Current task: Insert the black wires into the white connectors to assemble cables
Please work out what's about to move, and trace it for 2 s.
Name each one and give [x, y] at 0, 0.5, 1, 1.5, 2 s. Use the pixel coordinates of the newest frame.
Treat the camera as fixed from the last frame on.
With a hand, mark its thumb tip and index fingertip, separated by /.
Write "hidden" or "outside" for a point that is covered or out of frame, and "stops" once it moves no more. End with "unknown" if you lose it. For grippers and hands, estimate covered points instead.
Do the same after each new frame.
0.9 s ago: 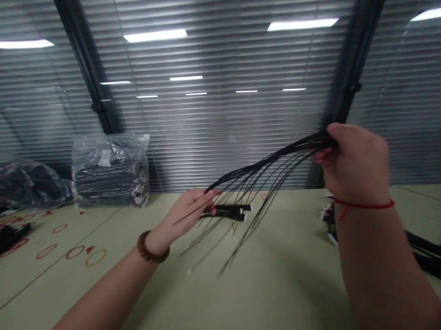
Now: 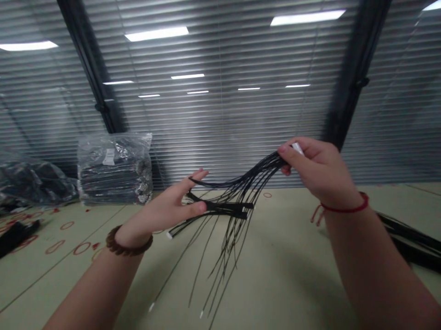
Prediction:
black wire harness with white connectors: [248, 179] [251, 185] [245, 188] [241, 198] [250, 216]
left hand: [206, 205]/[208, 175] [208, 203]/[203, 177] [207, 197]/[206, 211] [218, 188]/[223, 198] [217, 238]/[235, 242]
right hand: [277, 146]/[280, 158] [271, 158]/[271, 164] [262, 164]/[261, 170] [255, 178]/[254, 181] [250, 193]/[253, 197]

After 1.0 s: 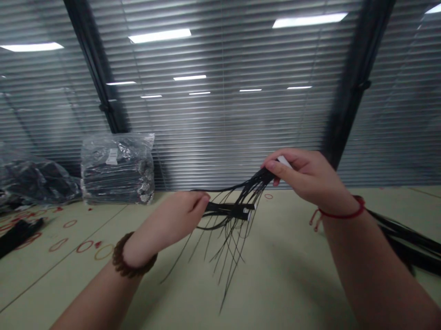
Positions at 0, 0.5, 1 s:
black wire harness with white connectors: [247, 189] [243, 199] [252, 216]
left hand: [210, 197]/[208, 211] [220, 188]/[225, 199] [220, 237]/[237, 241]
right hand: [264, 165]/[263, 171] [257, 179]/[256, 182] [252, 193]/[255, 198]

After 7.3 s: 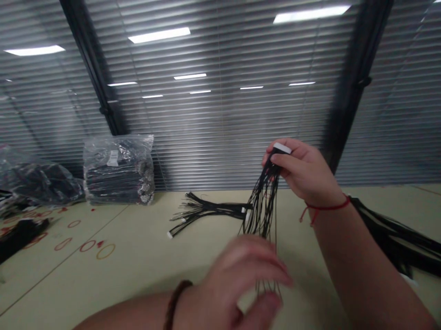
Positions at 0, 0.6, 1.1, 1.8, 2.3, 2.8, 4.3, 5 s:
black wire harness with white connectors: [264, 194] [239, 214] [218, 219] [224, 209] [220, 197] [267, 173] [278, 192] [281, 190]
right hand: [269, 158]/[269, 152] [235, 187]/[228, 181] [221, 198]/[214, 195] [237, 203]/[234, 203] [218, 213]/[213, 196] [269, 164]/[279, 167] [280, 144]/[283, 153] [280, 145]/[279, 149]

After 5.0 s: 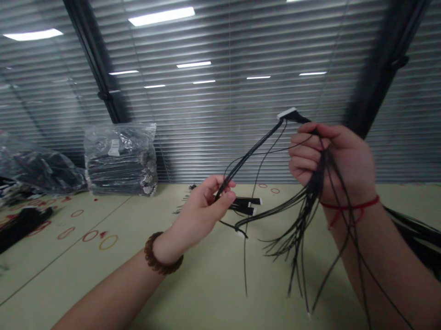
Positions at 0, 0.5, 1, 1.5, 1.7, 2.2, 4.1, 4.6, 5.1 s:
black wire harness with white connectors: [314, 183] [299, 172] [261, 184] [241, 194] [239, 199] [233, 210] hidden [158, 206] [165, 202]
left hand: [238, 193]/[235, 190] [222, 179]/[220, 181] [214, 185]/[228, 181] [227, 188]/[234, 164] [235, 198]/[234, 167] [239, 196]/[234, 172] unknown
right hand: [310, 130]/[314, 133] [279, 156]/[275, 155] [242, 190]/[241, 188] [241, 188]/[228, 201] [234, 193]/[231, 204] [232, 202]/[239, 216] [296, 235]/[279, 209] unknown

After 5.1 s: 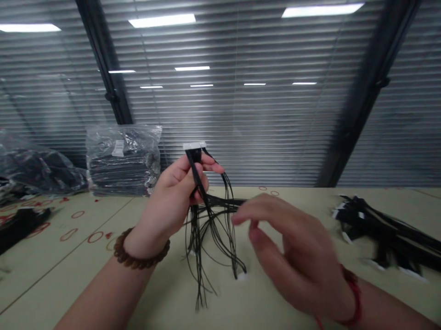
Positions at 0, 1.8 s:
black wire harness with white connectors: [203, 200] [206, 177]
left hand: [207, 161]/[214, 164] [194, 170]/[190, 176]
right hand: [242, 235]/[230, 220] [356, 211]/[344, 209]

